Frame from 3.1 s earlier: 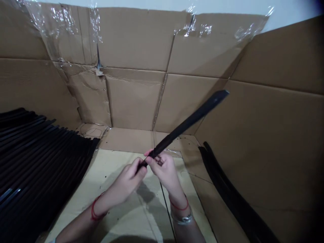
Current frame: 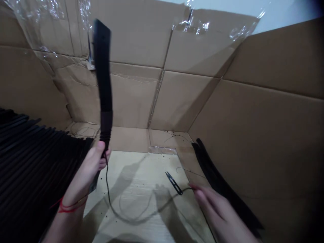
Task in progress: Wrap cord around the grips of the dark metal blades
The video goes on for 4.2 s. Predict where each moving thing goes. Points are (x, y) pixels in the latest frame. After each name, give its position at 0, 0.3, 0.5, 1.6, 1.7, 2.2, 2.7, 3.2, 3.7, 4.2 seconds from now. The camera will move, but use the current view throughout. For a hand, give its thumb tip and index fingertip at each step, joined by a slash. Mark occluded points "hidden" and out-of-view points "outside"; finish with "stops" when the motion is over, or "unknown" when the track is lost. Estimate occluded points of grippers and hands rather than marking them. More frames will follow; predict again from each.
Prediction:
curved dark metal blade: (106, 127) (137, 136) (136, 135) (146, 146) (144, 140) (148, 149) (143, 141) (148, 143) (141, 146) (144, 147)
dark brown cord: hidden (138, 164) (132, 165) (158, 198) (156, 202) (157, 199) (156, 199) (160, 201) (159, 197) (159, 198)
left hand: (104, 140)/(106, 155) (129, 151)/(128, 163) (130, 152)/(129, 165) (136, 158)/(137, 173) (135, 157)/(136, 171) (135, 156)/(139, 168) (137, 159)/(138, 170) (134, 155)/(138, 171) (140, 160)/(139, 179) (136, 158)/(137, 179)

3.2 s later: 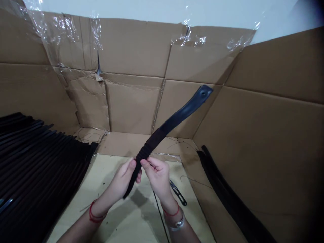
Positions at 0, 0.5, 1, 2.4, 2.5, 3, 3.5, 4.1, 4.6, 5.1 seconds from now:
curved dark metal blade: (147, 148) (141, 151) (144, 152) (136, 156) (133, 156) (137, 159) (147, 150) (151, 148) (157, 153) (151, 155)
dark brown cord: (157, 206) (157, 203) (157, 203) (161, 220) (158, 220) (158, 217) (161, 214) (160, 213) (164, 219) (160, 212)
left hand: (134, 159)/(138, 176) (140, 165)/(139, 184) (136, 163)/(137, 184) (130, 160)/(134, 182) (128, 157)/(132, 178) (130, 158)/(140, 187) (136, 159)/(139, 171) (141, 166)/(140, 177) (141, 172)/(139, 180) (145, 179)/(144, 188)
right hand: (141, 160)/(142, 172) (137, 164)/(136, 166) (141, 161)/(142, 162) (138, 163)/(139, 166) (137, 162)/(137, 160) (139, 165)/(140, 180) (146, 155)/(142, 161) (149, 158)/(144, 160) (150, 162)/(146, 169) (145, 165)/(141, 169)

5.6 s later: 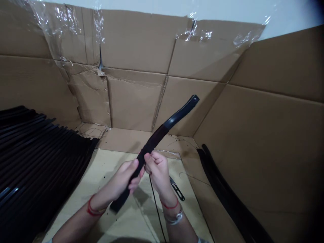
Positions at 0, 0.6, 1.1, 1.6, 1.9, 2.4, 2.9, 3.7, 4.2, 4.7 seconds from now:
curved dark metal blade: (150, 145) (149, 148) (154, 143) (154, 144) (156, 140) (152, 143) (152, 147) (153, 142) (165, 148) (143, 150)
dark brown cord: (155, 202) (156, 204) (156, 203) (160, 208) (158, 204) (160, 207) (160, 203) (163, 214) (166, 209) (160, 219)
left hand: (140, 159)/(142, 173) (145, 168)/(142, 178) (141, 158)/(140, 170) (141, 159)/(140, 169) (146, 166)/(142, 172) (141, 160)/(144, 172) (144, 166)/(144, 175) (141, 162)/(140, 170) (151, 176)/(150, 189) (137, 158)/(141, 177)
right hand: (146, 153)/(141, 157) (145, 160)/(139, 163) (144, 155)/(140, 158) (147, 154)/(144, 159) (147, 154)/(144, 155) (144, 154)/(142, 158) (143, 160)/(138, 160) (144, 158)/(144, 166) (168, 153)/(164, 168) (144, 158)/(144, 174)

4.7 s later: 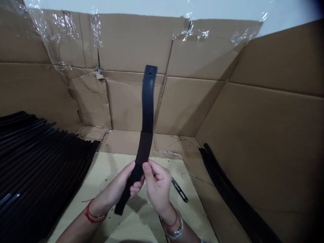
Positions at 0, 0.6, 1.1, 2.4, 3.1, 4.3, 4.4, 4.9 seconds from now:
curved dark metal blade: (143, 152) (142, 151) (144, 157) (155, 150) (153, 146) (154, 151) (153, 152) (156, 151)
dark brown cord: (162, 223) (164, 221) (157, 212) (165, 215) (161, 210) (158, 207) (156, 208) (165, 219)
left hand: (137, 160)/(142, 179) (135, 159)/(137, 181) (135, 160)/(138, 195) (144, 166)/(146, 180) (140, 160)/(139, 173) (138, 170)/(134, 183) (136, 168)/(135, 183) (140, 163)/(145, 180)
right hand: (144, 160)/(144, 177) (145, 160)/(141, 163) (143, 172)/(131, 165) (148, 158)/(145, 166) (147, 157)/(142, 162) (150, 166)/(136, 162) (149, 167)/(136, 161) (151, 159)/(151, 173)

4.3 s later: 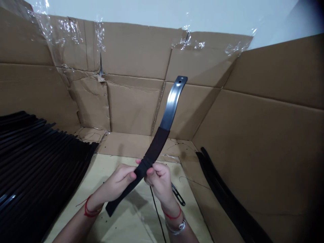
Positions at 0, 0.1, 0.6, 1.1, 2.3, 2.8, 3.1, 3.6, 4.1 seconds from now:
curved dark metal blade: (152, 153) (152, 154) (155, 153) (160, 152) (151, 149) (151, 149) (151, 149) (158, 151) (159, 151)
dark brown cord: (156, 207) (154, 208) (162, 219) (162, 206) (157, 209) (162, 215) (159, 211) (165, 209) (165, 208)
left hand: (137, 171)/(132, 184) (135, 169)/(133, 185) (139, 164)/(144, 181) (146, 170)/(142, 178) (139, 165)/(142, 173) (139, 164)/(145, 177) (139, 165)/(141, 178) (146, 177)/(148, 177) (147, 179)/(149, 183)
right hand: (149, 167)/(135, 164) (147, 168)/(135, 163) (150, 160)/(149, 175) (148, 163)/(144, 159) (144, 166)/(140, 173) (144, 162)/(146, 175) (143, 164)/(137, 165) (156, 155)/(149, 156) (161, 156)/(150, 154)

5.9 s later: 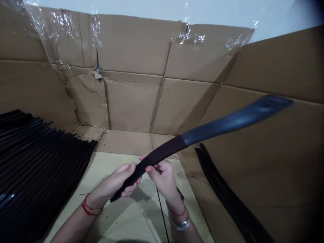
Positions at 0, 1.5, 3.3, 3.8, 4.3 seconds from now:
curved dark metal blade: (157, 155) (151, 153) (117, 141) (98, 134) (115, 131)
dark brown cord: (161, 208) (162, 208) (150, 201) (140, 205) (125, 211)
left hand: (139, 164)/(142, 179) (143, 168)/(138, 185) (116, 153)/(111, 172) (93, 143)/(93, 160) (111, 143)/(112, 159)
right hand: (145, 164)/(138, 160) (140, 166)/(139, 170) outside unknown

